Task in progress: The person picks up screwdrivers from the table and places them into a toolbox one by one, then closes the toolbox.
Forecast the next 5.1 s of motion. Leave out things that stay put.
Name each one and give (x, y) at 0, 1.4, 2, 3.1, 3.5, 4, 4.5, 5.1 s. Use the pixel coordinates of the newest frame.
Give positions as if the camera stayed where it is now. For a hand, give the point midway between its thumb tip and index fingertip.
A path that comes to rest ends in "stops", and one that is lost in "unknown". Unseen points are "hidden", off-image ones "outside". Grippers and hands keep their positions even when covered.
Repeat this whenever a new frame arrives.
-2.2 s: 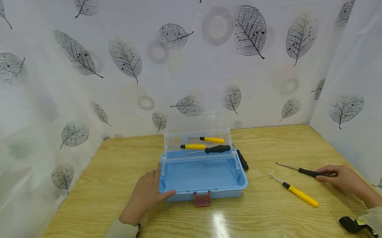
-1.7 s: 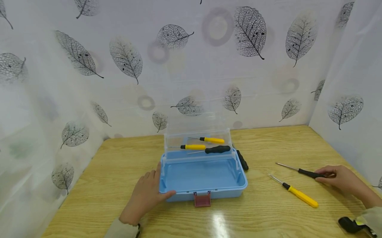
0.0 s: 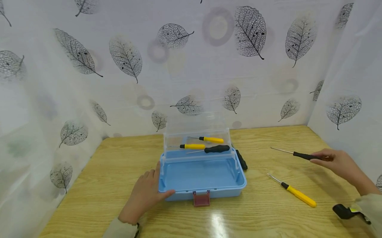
slim black-handled screwdriver: (299, 155) (283, 143) (275, 141) (255, 138) (245, 139) (234, 139) (225, 138) (216, 138)
right hand: (309, 159) (295, 147) (287, 144) (266, 140) (255, 141) (244, 141) (235, 139) (225, 139)

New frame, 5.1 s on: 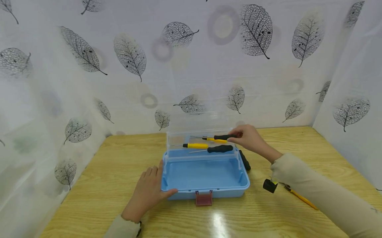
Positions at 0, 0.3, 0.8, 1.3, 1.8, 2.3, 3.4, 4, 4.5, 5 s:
slim black-handled screwdriver: (219, 138) (216, 137) (212, 139) (209, 139) (207, 138) (203, 138) stops
right hand: (228, 139) (226, 139) (221, 139) (216, 140) (213, 140) (209, 140) (215, 141) stops

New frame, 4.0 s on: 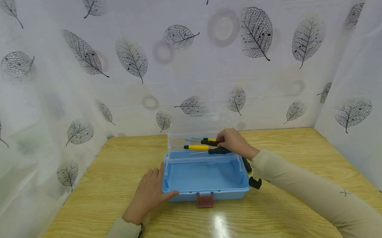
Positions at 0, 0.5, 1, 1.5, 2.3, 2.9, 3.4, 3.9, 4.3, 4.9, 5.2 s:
right hand: (216, 145) (216, 146) (216, 145) (216, 144) (219, 143) (232, 139) (242, 137) (249, 139) (249, 144) (247, 147) (247, 151)

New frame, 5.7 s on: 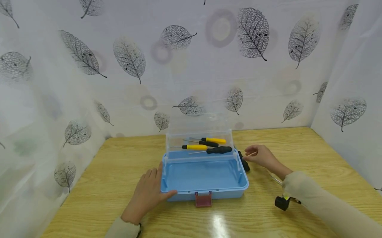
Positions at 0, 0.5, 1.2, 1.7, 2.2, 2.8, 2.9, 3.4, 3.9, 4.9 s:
black screwdriver with contoured handle: (241, 156) (241, 156) (242, 155) (242, 155) (243, 153) (249, 153) (249, 153) (249, 153) (250, 152) (252, 151)
right hand: (244, 156) (243, 160) (246, 160) (248, 161) (250, 161) (255, 159) (255, 159) (254, 160) (258, 159) (260, 156)

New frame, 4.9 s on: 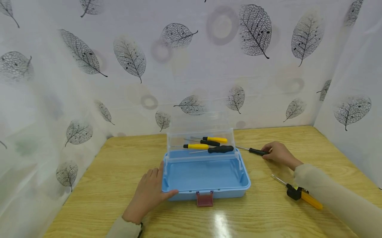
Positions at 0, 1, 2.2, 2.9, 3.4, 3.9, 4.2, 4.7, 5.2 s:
black screwdriver with contoured handle: (254, 151) (254, 151) (257, 148) (256, 150) (256, 150) (257, 148) (259, 146) (262, 140) (266, 137)
right hand: (262, 156) (263, 154) (265, 152) (264, 154) (263, 154) (265, 152) (266, 150) (271, 145) (275, 142)

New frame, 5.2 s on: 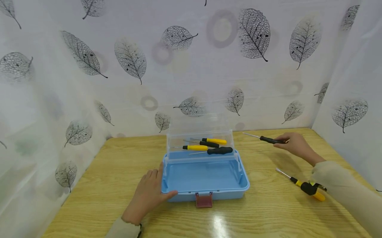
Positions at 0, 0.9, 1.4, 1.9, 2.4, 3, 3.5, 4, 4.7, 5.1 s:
black screwdriver with contoured handle: (265, 139) (269, 132) (269, 129) (263, 128) (255, 128) (243, 131) (234, 134) (226, 138) (219, 142) (216, 145)
right hand: (274, 144) (279, 137) (279, 134) (275, 132) (266, 133) (254, 136) (244, 138) (236, 141) (229, 146) (226, 147)

